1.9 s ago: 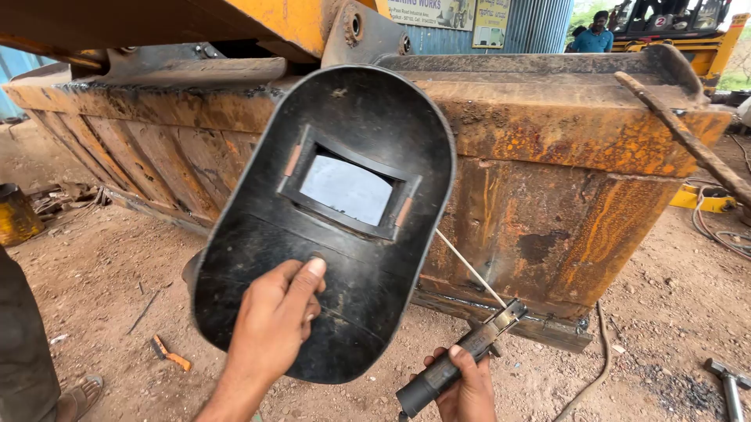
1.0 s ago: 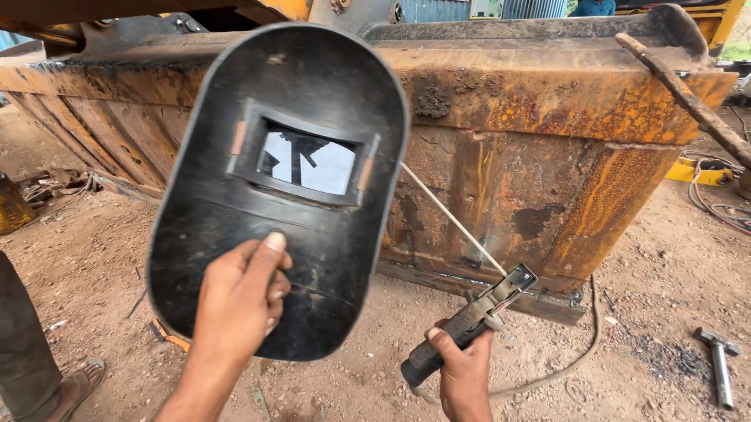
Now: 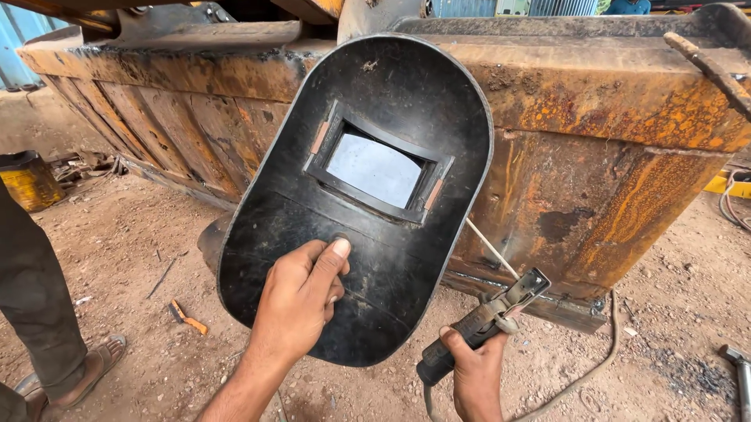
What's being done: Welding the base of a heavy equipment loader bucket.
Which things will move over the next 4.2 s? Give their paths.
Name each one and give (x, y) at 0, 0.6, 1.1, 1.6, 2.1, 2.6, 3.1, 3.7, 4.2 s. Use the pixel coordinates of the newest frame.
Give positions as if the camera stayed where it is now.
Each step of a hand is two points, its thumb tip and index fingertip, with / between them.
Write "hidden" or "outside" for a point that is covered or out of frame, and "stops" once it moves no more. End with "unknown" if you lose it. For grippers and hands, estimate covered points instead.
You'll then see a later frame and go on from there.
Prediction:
black handheld welding shield: (357, 202) (333, 188) (268, 170) (322, 180) (383, 204) (380, 199) (387, 202) (393, 206) (399, 210)
left hand: (341, 244)/(343, 281) (323, 238)/(328, 272) (274, 217)/(288, 251) (317, 232)/(323, 267) (366, 254)/(365, 289) (365, 246)/(362, 282) (375, 241)/(369, 266) (377, 243)/(371, 276) (380, 247)/(371, 276)
right hand: (447, 330)/(479, 316) (441, 346)/(475, 327) (457, 334)/(487, 318) (452, 329)/(484, 318) (455, 331)/(484, 319) (459, 332)/(488, 320) (456, 330)/(482, 318) (476, 323)/(485, 320) (446, 335)/(488, 317)

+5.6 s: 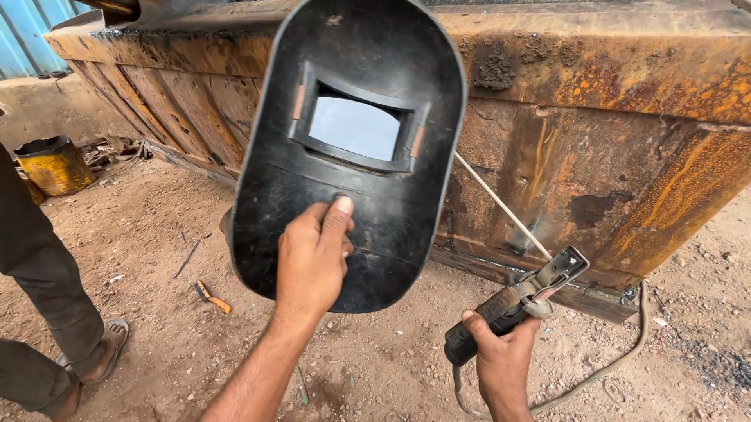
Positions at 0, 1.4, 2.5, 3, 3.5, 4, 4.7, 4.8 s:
black handheld welding shield: (349, 152) (391, 156) (356, 153) (407, 174) (396, 173) (398, 165) (311, 138) (318, 138)
electrode holder with welding rod: (516, 302) (495, 305) (507, 303) stops
left hand: (344, 202)/(351, 235) (375, 207)/(375, 239) (351, 200)/(355, 237) (391, 221)/(390, 253) (384, 219)/(382, 253) (382, 215)/(382, 248) (315, 181)/(325, 220) (320, 183)/(330, 220)
right hand: (471, 314)/(507, 302) (443, 329)/(467, 311) (463, 314)/(494, 308) (465, 316)/(495, 306) (464, 317)/(497, 306) (455, 324)/(486, 306) (471, 312)/(498, 300) (468, 310)/(497, 300)

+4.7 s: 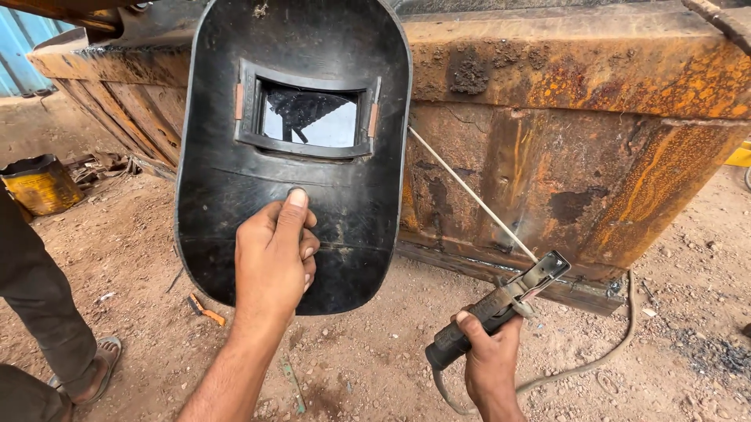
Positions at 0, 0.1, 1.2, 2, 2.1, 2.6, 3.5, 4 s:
black handheld welding shield: (293, 150) (300, 150) (392, 178) (300, 149) (295, 150) (354, 166) (391, 181) (298, 161)
left hand: (299, 193)/(312, 230) (304, 194)/(317, 230) (378, 227)/(379, 261) (305, 194)/(319, 229) (301, 193)/(315, 228) (348, 214)/(352, 251) (378, 230)/(377, 266) (302, 205)/(315, 236)

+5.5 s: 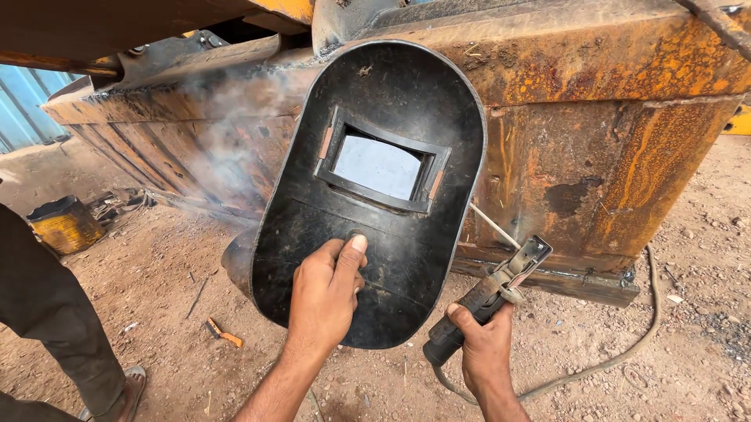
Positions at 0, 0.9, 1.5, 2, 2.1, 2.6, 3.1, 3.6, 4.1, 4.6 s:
black handheld welding shield: (368, 195) (271, 171) (275, 166) (317, 175) (336, 181) (362, 189) (336, 185) (280, 171) (324, 176) (349, 183)
electrode holder with welding rod: (488, 297) (504, 275) (500, 287) (495, 288) stops
left hand: (360, 239)/(361, 273) (281, 211)/(296, 245) (283, 208)/(300, 241) (314, 223)/(324, 257) (331, 227)/(336, 261) (353, 235)/(355, 270) (331, 227)/(338, 261) (288, 212)/(304, 245) (321, 222)/(330, 258) (341, 230)/(347, 268)
right hand: (454, 307)/(483, 288) (466, 298)/(492, 272) (466, 301)/(493, 281) (461, 300)/(489, 282) stops

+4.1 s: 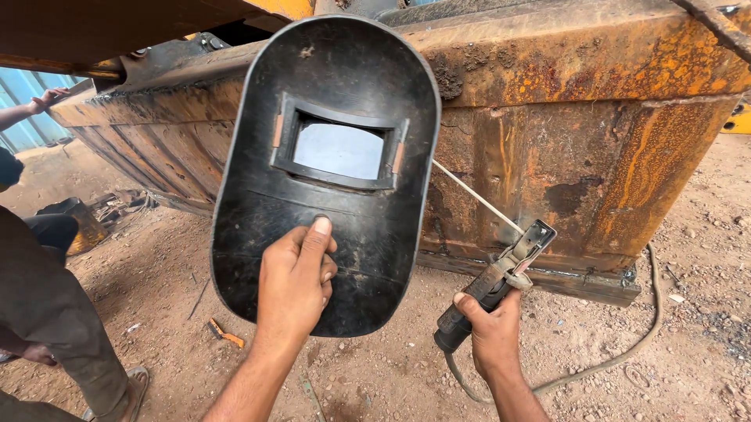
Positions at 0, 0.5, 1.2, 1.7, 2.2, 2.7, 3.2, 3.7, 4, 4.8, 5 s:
black handheld welding shield: (326, 176) (351, 183) (351, 187) (357, 184) (379, 189) (305, 180) (298, 180) (361, 188) (367, 192) stops
electrode holder with welding rod: (496, 282) (495, 283) (497, 281) (500, 282) (503, 275) (515, 287) (505, 289) (501, 288) stops
left hand: (323, 221)/(332, 257) (343, 229)/(348, 267) (343, 231)/(348, 267) (346, 231)/(353, 265) (353, 230)/(358, 261) (307, 222)/(321, 253) (303, 221)/(318, 253) (351, 240)/(356, 274) (355, 241)/(360, 276) stops

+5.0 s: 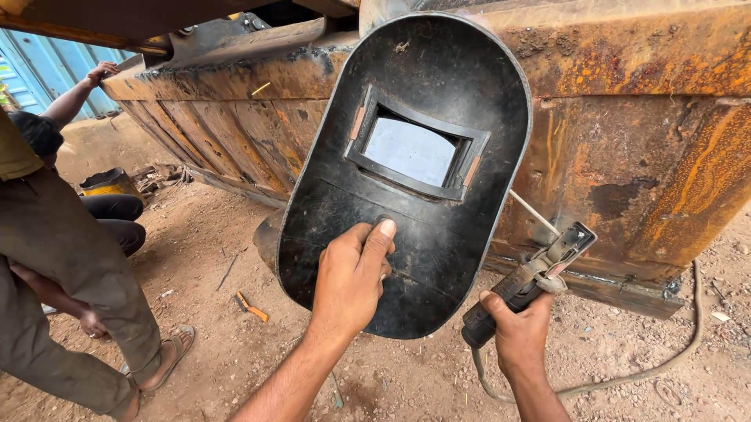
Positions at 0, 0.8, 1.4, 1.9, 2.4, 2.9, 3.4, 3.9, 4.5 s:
black handheld welding shield: (405, 176) (317, 161) (346, 159) (403, 176) (371, 169) (324, 159) (372, 164) (397, 173) (392, 175)
left hand: (389, 224)/(389, 260) (323, 200)/(338, 233) (345, 207)/(356, 242) (391, 227)/(393, 263) (365, 220)/(375, 253) (330, 203)/(344, 236) (366, 215)/(373, 252) (386, 226)/(389, 265) (381, 228)/(384, 264)

